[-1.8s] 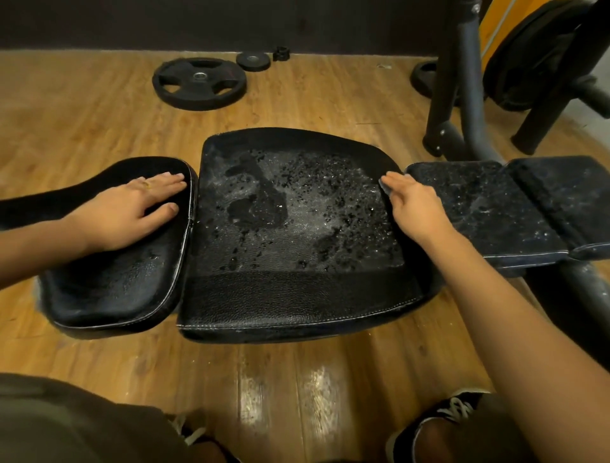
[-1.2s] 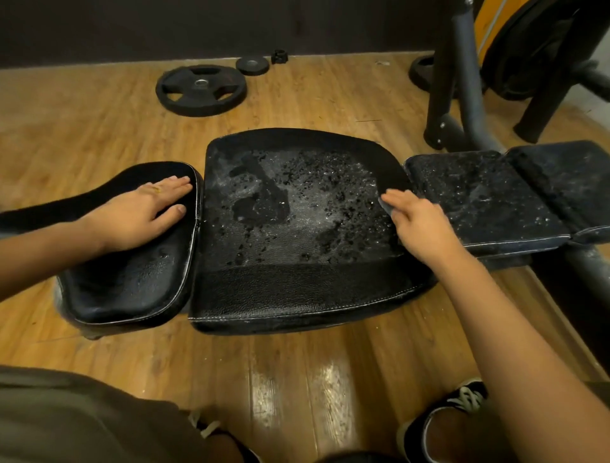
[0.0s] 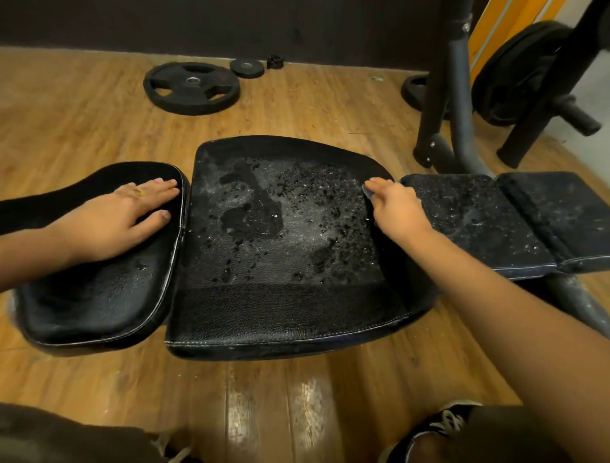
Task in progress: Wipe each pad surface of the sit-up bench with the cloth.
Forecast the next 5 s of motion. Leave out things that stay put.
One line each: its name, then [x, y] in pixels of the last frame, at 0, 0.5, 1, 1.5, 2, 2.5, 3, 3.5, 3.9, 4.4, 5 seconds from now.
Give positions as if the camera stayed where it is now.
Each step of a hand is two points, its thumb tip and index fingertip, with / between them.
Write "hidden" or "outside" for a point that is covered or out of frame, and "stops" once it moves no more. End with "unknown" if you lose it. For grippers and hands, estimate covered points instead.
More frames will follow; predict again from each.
small blue-grey cloth: [367, 192] [354, 181] [318, 167] [277, 160] [214, 165] [293, 156] [356, 184] [360, 198] [368, 217] [369, 239] [358, 203]
right hand: [378, 199]/[366, 194] [366, 187]/[352, 175] [329, 174]/[312, 161] [290, 165]/[273, 154] [230, 166]/[214, 160] [300, 164]/[286, 151] [362, 191]/[356, 172] [370, 206]/[364, 184] [377, 227]/[370, 205] [376, 251]/[371, 226] [368, 213]/[360, 196]

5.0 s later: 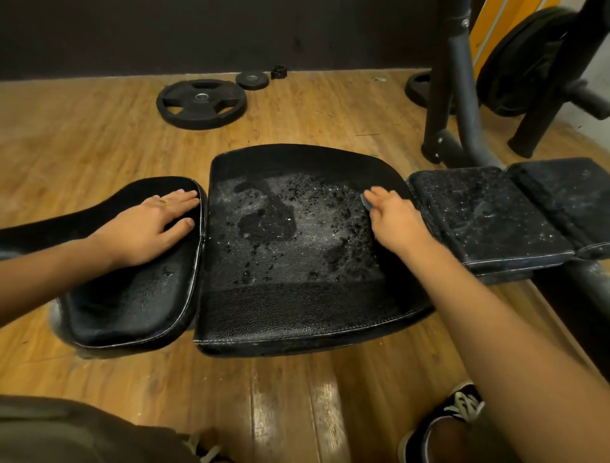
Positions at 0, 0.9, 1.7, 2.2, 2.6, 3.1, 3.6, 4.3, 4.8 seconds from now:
small blue-grey cloth: [367, 202] [365, 217] [371, 252] [366, 241] [351, 192] [352, 211] [365, 262] [346, 210] [355, 246]
right hand: [378, 212]/[369, 196] [372, 223]/[364, 203] [381, 263]/[369, 242] [379, 252]/[368, 232] [359, 198]/[350, 182] [362, 217]/[350, 200] [379, 273]/[362, 247] [354, 216]/[345, 195] [362, 246]/[350, 223]

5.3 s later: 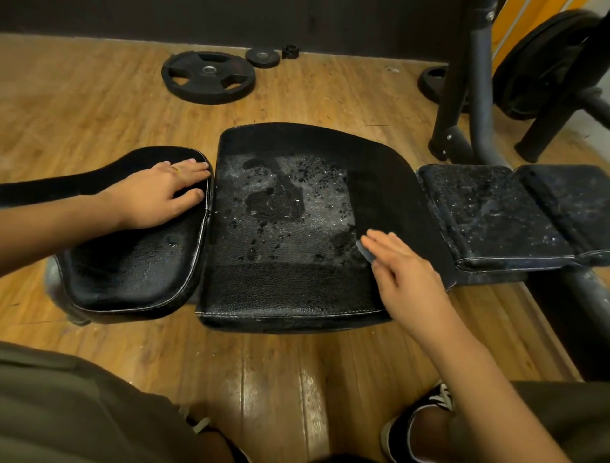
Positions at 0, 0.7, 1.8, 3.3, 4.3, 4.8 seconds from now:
small blue-grey cloth: [365, 251] [340, 155] [349, 199] [345, 212] [358, 234] [367, 239]
right hand: [375, 255]/[361, 229] [347, 163]/[339, 150] [356, 206]/[348, 186] [354, 216]/[344, 195] [344, 243]/[348, 216] [358, 261]/[347, 214]

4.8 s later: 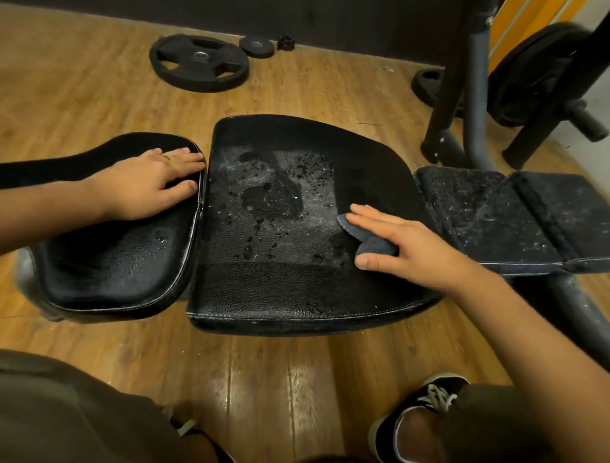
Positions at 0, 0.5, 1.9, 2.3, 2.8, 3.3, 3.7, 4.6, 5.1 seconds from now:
small blue-grey cloth: [367, 240] [361, 235] [340, 177] [349, 219] [346, 203] [344, 211] [327, 173] [338, 251] [318, 167]
right hand: [358, 262]/[347, 213] [347, 244]/[344, 212] [336, 179]/[334, 166] [340, 221]/[344, 199] [337, 213]/[342, 193] [340, 210]/[334, 192] [329, 180]/[324, 170] [335, 261]/[330, 234] [319, 171]/[315, 165]

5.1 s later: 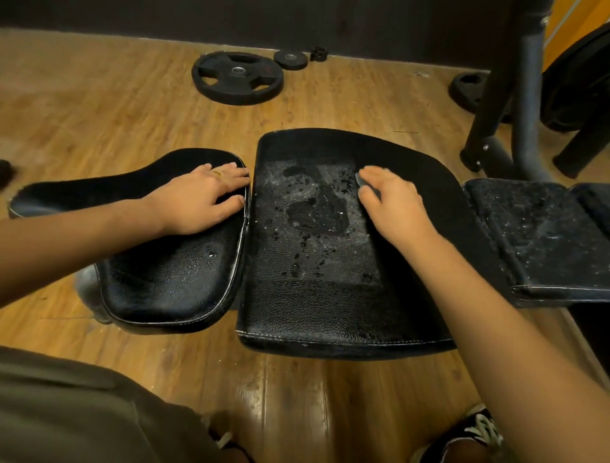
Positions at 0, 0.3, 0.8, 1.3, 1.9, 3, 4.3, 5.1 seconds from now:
small blue-grey cloth: [362, 181] [362, 186] [373, 253] [374, 292] [353, 170] [359, 220] [353, 206] [344, 154]
right hand: [364, 186]/[358, 179] [368, 199]/[365, 205] [375, 257]/[371, 233] [377, 303]/[367, 273] [361, 175]/[355, 179] [360, 224]/[355, 202] [356, 217]/[352, 199] [347, 161]/[343, 156]

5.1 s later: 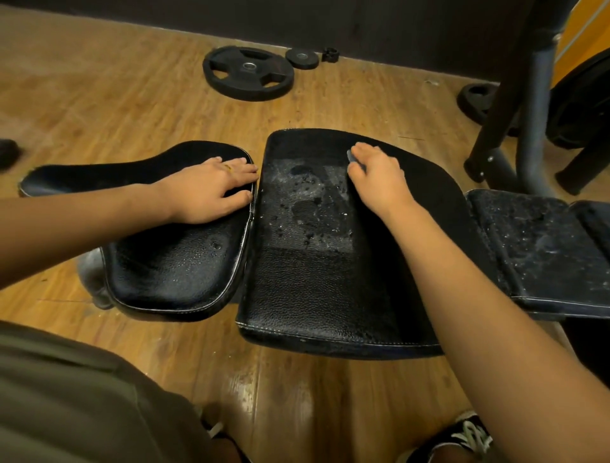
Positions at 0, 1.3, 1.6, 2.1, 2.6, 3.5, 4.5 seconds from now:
small blue-grey cloth: [352, 157] [348, 170] [268, 166] [352, 156] [337, 223] [335, 186] [323, 204]
right hand: [354, 164]/[350, 159] [360, 183]/[346, 164] [281, 167]/[263, 158] [359, 164]/[351, 149] [344, 230]/[335, 209] [340, 195]/[336, 190] [333, 207]/[322, 198]

